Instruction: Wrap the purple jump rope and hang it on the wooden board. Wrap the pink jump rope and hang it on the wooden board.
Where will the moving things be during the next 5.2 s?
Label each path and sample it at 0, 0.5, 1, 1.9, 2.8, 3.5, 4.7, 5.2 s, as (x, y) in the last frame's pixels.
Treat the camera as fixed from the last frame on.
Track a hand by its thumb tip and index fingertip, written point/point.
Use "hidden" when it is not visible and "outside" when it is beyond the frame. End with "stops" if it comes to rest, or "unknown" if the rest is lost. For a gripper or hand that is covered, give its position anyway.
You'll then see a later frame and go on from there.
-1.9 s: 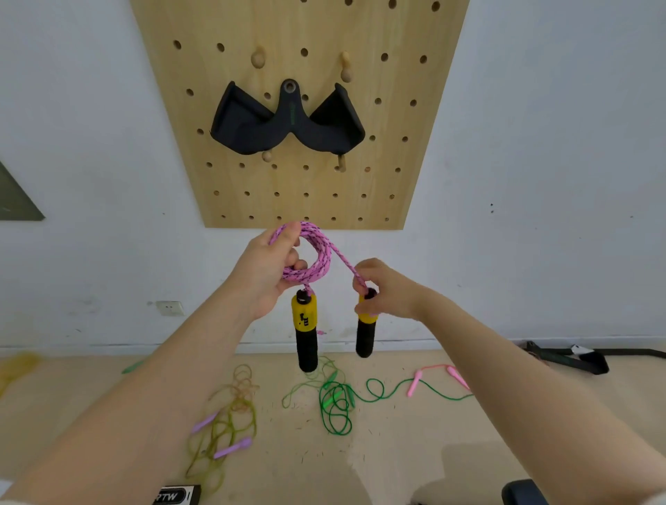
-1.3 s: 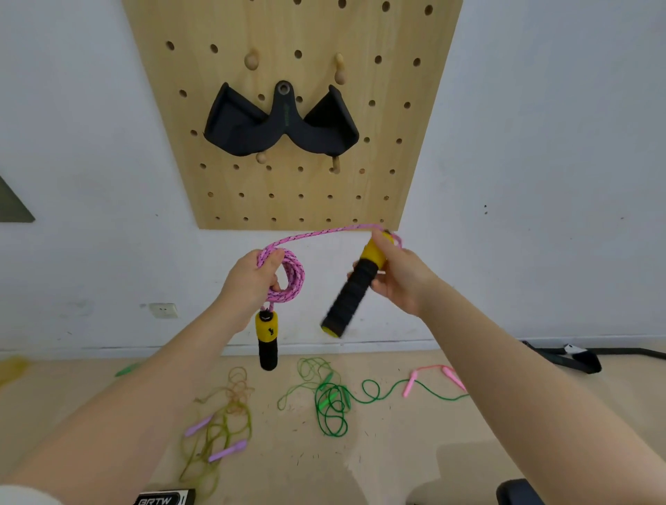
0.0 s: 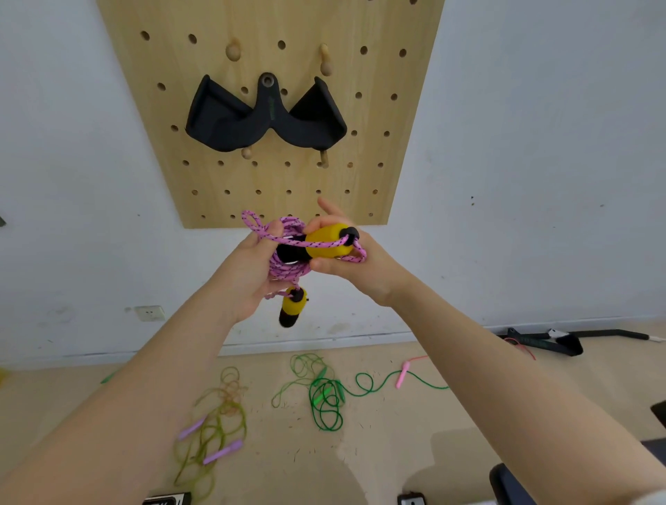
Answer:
purple jump rope with yellow and black handles: (297, 258) (301, 270) (315, 274) (358, 206) outside outside hidden hidden
left hand: (281, 222)/(297, 227) (300, 224)/(314, 232) (308, 218)/(321, 219) (369, 169)/(378, 168) outside outside (513, 248)/(517, 252) (496, 309)/(499, 313)
right hand: (307, 264)/(303, 235) (298, 235)/(300, 217) (308, 249)/(294, 236) (361, 171)/(354, 162) outside outside (551, 272)/(540, 273) (529, 343)/(521, 343)

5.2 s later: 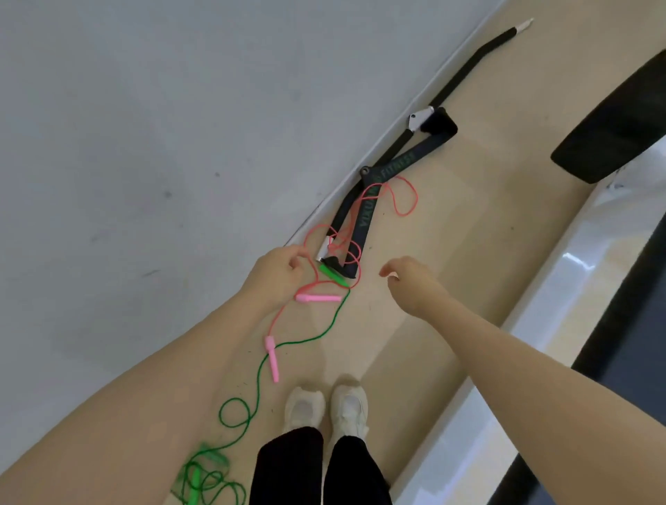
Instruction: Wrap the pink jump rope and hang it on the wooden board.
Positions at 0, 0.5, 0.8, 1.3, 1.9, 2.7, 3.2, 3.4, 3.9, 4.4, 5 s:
pink jump rope with pink handles: (328, 266) (328, 266) (348, 245) (327, 249) hidden hidden hidden hidden hidden hidden hidden
left hand: (300, 260)/(313, 253) (318, 253)/(323, 240) (329, 254)/(346, 234) (311, 192)/(315, 235) unknown
right hand: (395, 275)/(382, 272) (352, 264)/(358, 249) (353, 253)/(349, 256) (296, 103)/(291, 109) unknown

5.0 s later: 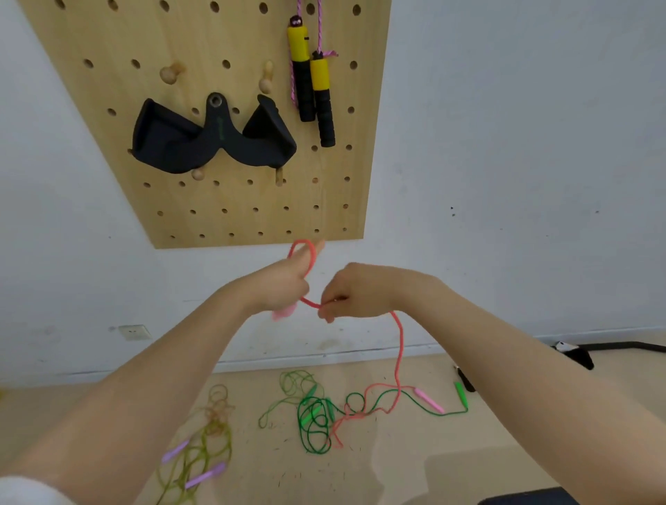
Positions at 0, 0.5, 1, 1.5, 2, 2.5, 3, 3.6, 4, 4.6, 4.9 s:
pink jump rope with pink handles: (333, 305) (339, 311) (335, 316) (323, 295) (347, 297) (322, 263) (326, 276) (333, 291) (331, 308) (297, 266) (315, 282)
left hand: (302, 287)/(333, 245) (314, 311)/(353, 285) (344, 235)/(361, 270) (334, 226)/(349, 212) (351, 239)/(367, 278) (329, 197)/(346, 177) (336, 258)/(347, 247) (320, 263)/(350, 252) (344, 276)/(372, 290) (274, 213)/(303, 200) (335, 256)/(354, 245)
right hand: (318, 305)/(329, 320) (318, 266)/(337, 258) (349, 226)/(368, 259) (326, 301)/(336, 307) (345, 258)/(353, 241) (332, 304)/(348, 318) (360, 257)/(370, 261) (335, 229)/(323, 228) (335, 247)/(324, 247) (341, 294)/(346, 323) (319, 303)/(347, 312)

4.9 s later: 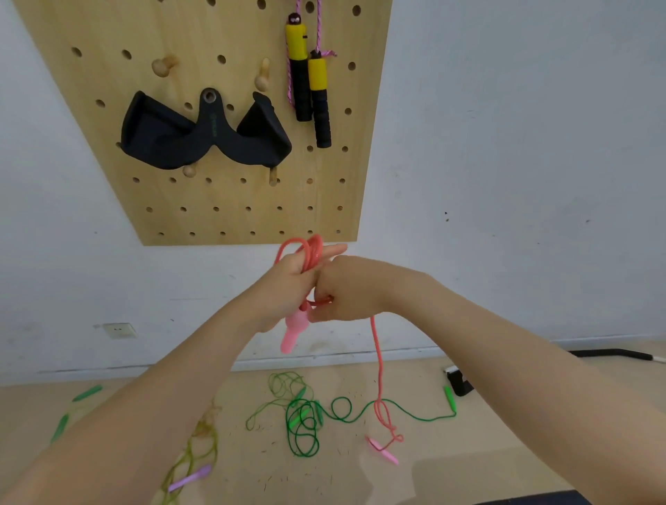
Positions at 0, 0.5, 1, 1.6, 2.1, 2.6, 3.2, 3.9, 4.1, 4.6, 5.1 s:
pink jump rope with pink handles: (307, 286) (331, 324) (295, 270) (285, 269) (333, 310) (292, 274) (336, 316) (256, 298) (304, 328) (287, 292) (301, 331)
left hand: (328, 260)/(348, 249) (353, 263)/(364, 300) (300, 224)/(311, 202) (306, 253)/(304, 237) (340, 253)/(339, 286) (322, 254)/(324, 233) (329, 251)/(330, 290) (284, 279)/(281, 291) (301, 272)/(312, 315) (285, 250)/(285, 272) (298, 277)/(312, 331)
right hand: (310, 308)/(339, 317) (329, 268)/(357, 244) (305, 306)/(319, 331) (323, 287)/(304, 289) (315, 258)/(327, 273) (320, 319)/(311, 321) (340, 257)/(352, 266) (308, 328)/(298, 331) (299, 271)/(316, 268) (308, 307)/(307, 325) (312, 285)/(333, 284)

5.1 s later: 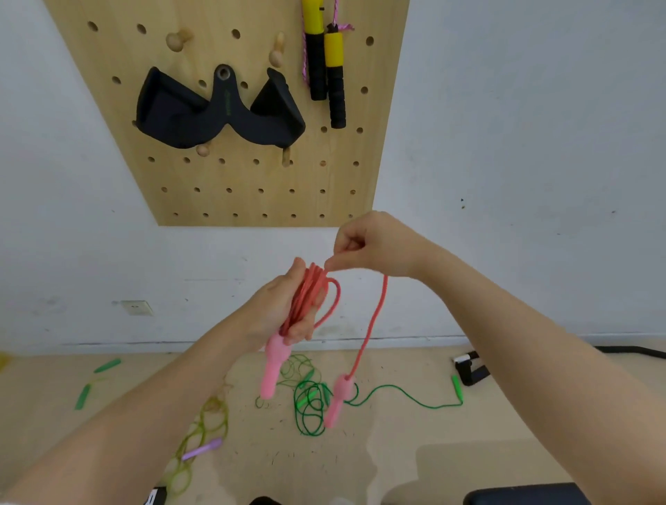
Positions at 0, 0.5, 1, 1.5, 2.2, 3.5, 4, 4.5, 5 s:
pink jump rope with pink handles: (309, 310) (317, 271) (296, 304) (314, 305) (321, 302) (317, 280) (305, 286) (315, 272) (333, 270)
left hand: (307, 256)/(320, 310) (297, 208)/(305, 231) (322, 276)/(322, 298) (336, 266)/(331, 301) (323, 278)/(306, 293) (323, 246)/(314, 268) (298, 270)/(300, 280) (310, 248)/(314, 252) (332, 224)/(340, 242)
right hand: (321, 265)/(343, 264) (326, 285)/(322, 306) (326, 312)/(320, 314) (328, 270)/(338, 266) (316, 296)/(315, 288) (321, 221)/(324, 215) (318, 241)/(318, 228) (323, 249)/(318, 212) (335, 249)/(323, 222)

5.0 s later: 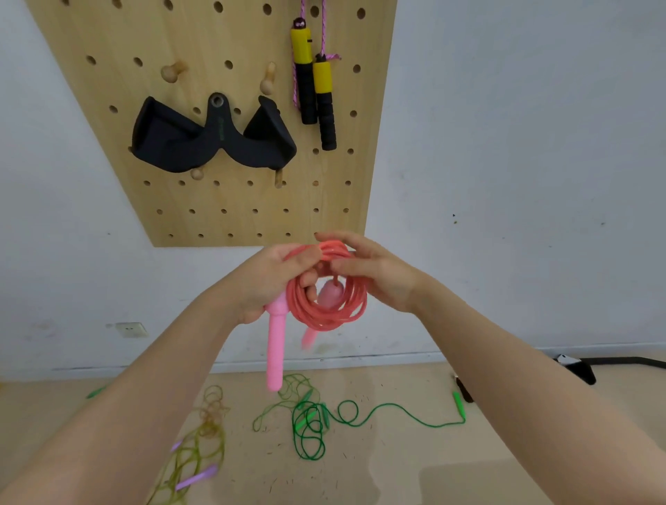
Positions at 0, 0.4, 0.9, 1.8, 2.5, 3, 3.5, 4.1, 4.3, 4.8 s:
pink jump rope with pink handles: (324, 292) (330, 256) (316, 171) (263, 96) (276, 186) (279, 196) (282, 190) (281, 194) (285, 180) (195, 139)
left hand: (320, 247)/(330, 264) (324, 249)/(327, 238) (315, 144)/(309, 126) (253, 80)/(246, 53) (271, 176)/(271, 160) (269, 190)/(266, 176) (272, 183)/(272, 170) (272, 186)/(275, 182) (274, 165)/(277, 162) (174, 126)/(181, 112)
right hand: (325, 271)/(313, 244) (331, 228)/(325, 226) (323, 142)/(317, 120) (272, 76)/(276, 61) (282, 176)/(290, 165) (295, 191)/(292, 185) (299, 188)/(295, 179) (293, 188)/(291, 189) (290, 165)/(293, 174) (193, 120)/(198, 123)

